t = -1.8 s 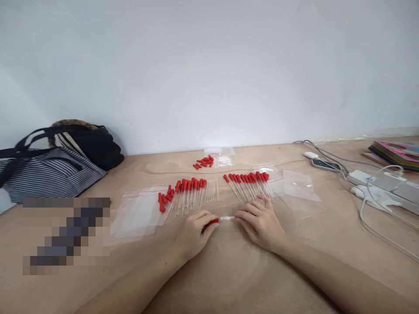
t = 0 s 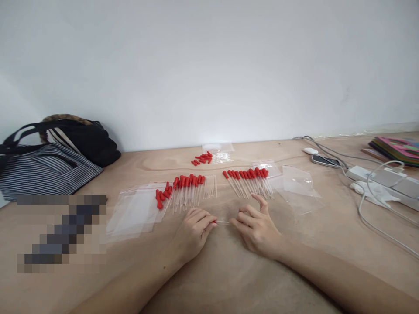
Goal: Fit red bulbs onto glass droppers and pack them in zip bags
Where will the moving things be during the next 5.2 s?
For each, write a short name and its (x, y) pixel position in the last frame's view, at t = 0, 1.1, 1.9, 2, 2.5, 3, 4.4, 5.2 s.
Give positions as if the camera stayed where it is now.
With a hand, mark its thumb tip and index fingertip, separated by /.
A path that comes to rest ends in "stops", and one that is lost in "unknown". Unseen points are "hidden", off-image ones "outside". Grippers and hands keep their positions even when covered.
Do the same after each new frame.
red rubber bulb: (213, 222) (216, 224) (210, 224) (210, 224) (209, 221) (209, 225) (220, 175) (220, 175)
glass dropper tube: (225, 222) (227, 223) (226, 221) (226, 221) (225, 220) (225, 223) hidden (228, 187)
red rubber bulb: (160, 204) (160, 204) (160, 204) (160, 204) (160, 204) (160, 204) (160, 205) (194, 211)
left hand: (215, 222)/(218, 223) (217, 224)/(222, 223) (216, 224)/(218, 223) (216, 224)/(218, 225) (217, 225)/(219, 220) (216, 225)/(220, 227) (164, 196)/(159, 194) (197, 205)/(193, 207)
right hand: (240, 223)/(232, 225) (238, 222)/(233, 225) (236, 220)/(231, 221) (236, 220)/(231, 221) (234, 221)/(229, 221) (234, 222)/(230, 225) (214, 185)/(220, 188) (239, 199)/(236, 199)

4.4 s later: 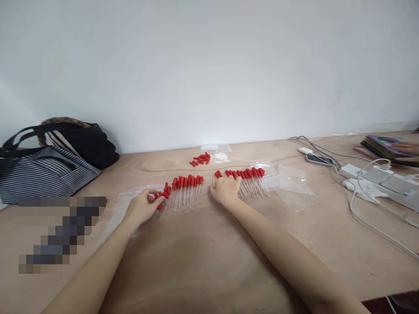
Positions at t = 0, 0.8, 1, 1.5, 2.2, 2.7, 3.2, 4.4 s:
red rubber bulb: (160, 206) (193, 210) (203, 211) (207, 216) stops
glass dropper tube: hidden (232, 196) (226, 210) (222, 215) (222, 222) (223, 220) stops
left hand: (163, 196)/(158, 195) (195, 204)/(192, 207) (206, 214)/(206, 214) (209, 218)/(213, 218) (211, 221)/(215, 222) (211, 220)/(216, 220) stops
right hand: (212, 185)/(218, 188) (236, 197)/(233, 198) (240, 214)/(233, 212) (233, 220)/(229, 222) (235, 222)/(230, 224) (235, 221)/(232, 223) (232, 228)/(229, 231) (233, 217)/(230, 219)

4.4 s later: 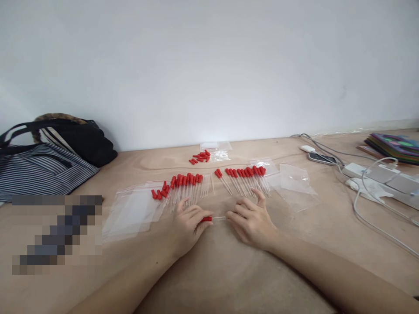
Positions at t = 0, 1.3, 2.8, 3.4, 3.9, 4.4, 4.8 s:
red rubber bulb: (207, 219) (207, 222) (222, 172) stops
glass dropper tube: (221, 218) (222, 220) hidden hidden (230, 184) stops
red rubber bulb: (154, 194) (154, 194) (151, 194) (175, 203) (203, 214) (205, 214) (207, 214)
glass dropper tube: (213, 185) (213, 185) hidden hidden (231, 212) (226, 215) (222, 213)
left hand: (211, 220)/(213, 218) (216, 229)/(215, 218) (155, 193)/(156, 193) (153, 195)/(150, 191) (199, 215)/(207, 214) (205, 215)/(209, 216) (207, 215)/(212, 215)
right hand: (233, 217)/(229, 219) (230, 219)/(230, 221) (212, 184)/(218, 185) (216, 183)/(220, 185) (243, 214)/(248, 215) (233, 212)/(237, 213) (232, 212)/(226, 211)

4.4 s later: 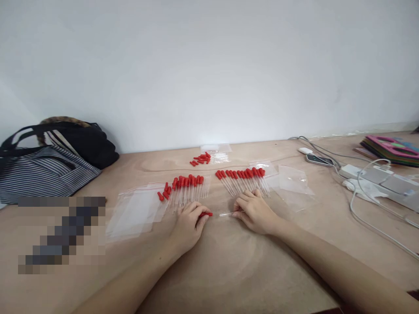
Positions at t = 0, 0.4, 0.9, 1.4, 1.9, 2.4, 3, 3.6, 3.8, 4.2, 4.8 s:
red rubber bulb: (207, 214) (208, 214) (208, 216) (213, 221) (211, 226) (209, 221) (210, 222) (216, 176) (215, 175) hidden hidden
glass dropper tube: (227, 215) (223, 212) (220, 216) (222, 222) (223, 226) (223, 220) (224, 220) (220, 183) hidden hidden hidden
left hand: (206, 215)/(210, 217) (208, 215)/(213, 215) (211, 216)/(214, 216) (214, 220)/(217, 224) (217, 226)/(220, 228) (215, 225)/(216, 218) (215, 224)/(216, 225) (164, 192)/(159, 193) (164, 192)/(159, 194) (166, 193)/(161, 192) (163, 192)/(162, 191)
right hand: (233, 213)/(237, 213) (232, 212)/(227, 211) (231, 220)/(225, 220) (235, 220)/(228, 222) (232, 223)/(225, 225) (232, 219)/(226, 220) (229, 221)/(228, 220) (223, 185)/(225, 184) (215, 181)/(219, 183) (207, 184)/(211, 183) (208, 180)/(211, 180)

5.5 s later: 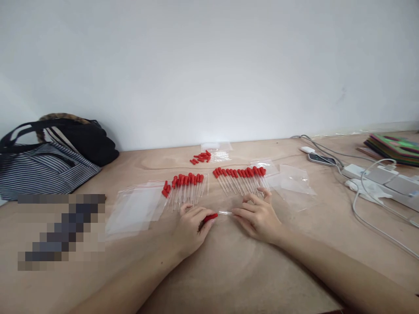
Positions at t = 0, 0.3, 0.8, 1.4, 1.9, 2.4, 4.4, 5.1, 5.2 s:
red rubber bulb: (210, 217) (209, 217) (211, 218) (212, 223) (211, 224) (209, 225) (211, 174) stops
glass dropper tube: (225, 213) (223, 214) (222, 221) (223, 224) (222, 224) (221, 226) hidden (217, 186) (217, 186)
red rubber bulb: (164, 193) (164, 193) (164, 193) (164, 193) (164, 193) (164, 193) (159, 188) (199, 216) (202, 221)
glass dropper tube: (208, 185) (208, 185) (208, 185) (208, 185) (208, 185) (208, 185) hidden (230, 209) (229, 209)
left hand: (212, 218)/(216, 219) (212, 218)/(215, 219) (212, 218)/(214, 220) (214, 222)/(216, 226) (215, 224)/(215, 227) (218, 224)/(212, 228) (158, 183)/(159, 181) (204, 213)/(208, 214) (192, 211)/(207, 212)
right hand: (237, 216)/(233, 215) (234, 218)/(231, 219) (233, 226)/(230, 227) (238, 224)/(230, 227) (231, 224)/(227, 226) (230, 228)/(226, 229) unknown

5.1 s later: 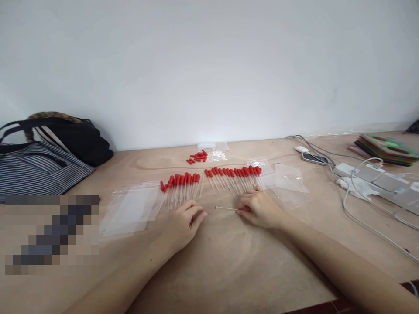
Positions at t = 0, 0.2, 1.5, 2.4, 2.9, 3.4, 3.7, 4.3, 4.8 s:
red rubber bulb: (196, 215) (199, 221) (205, 213) (211, 221) (207, 216) (206, 222) (206, 224) (210, 220) (216, 173)
glass dropper tube: (227, 208) (225, 208) (216, 214) (218, 220) (220, 215) (220, 219) (219, 220) (219, 218) (221, 181)
left hand: (201, 213)/(205, 213) (188, 211)/(204, 211) (209, 214)/(212, 215) (211, 220)/(216, 222) (209, 217)/(211, 218) (213, 222)/(215, 221) (215, 222)/(217, 222) (210, 219)/(215, 220) (163, 189)/(162, 187)
right hand: (239, 211)/(243, 213) (234, 214)/(238, 210) (224, 217)/(221, 217) (227, 220)/(223, 224) (225, 217)/(225, 217) (225, 220)/(224, 221) (223, 221)/(222, 221) (224, 219)/(224, 220) (222, 180)/(223, 184)

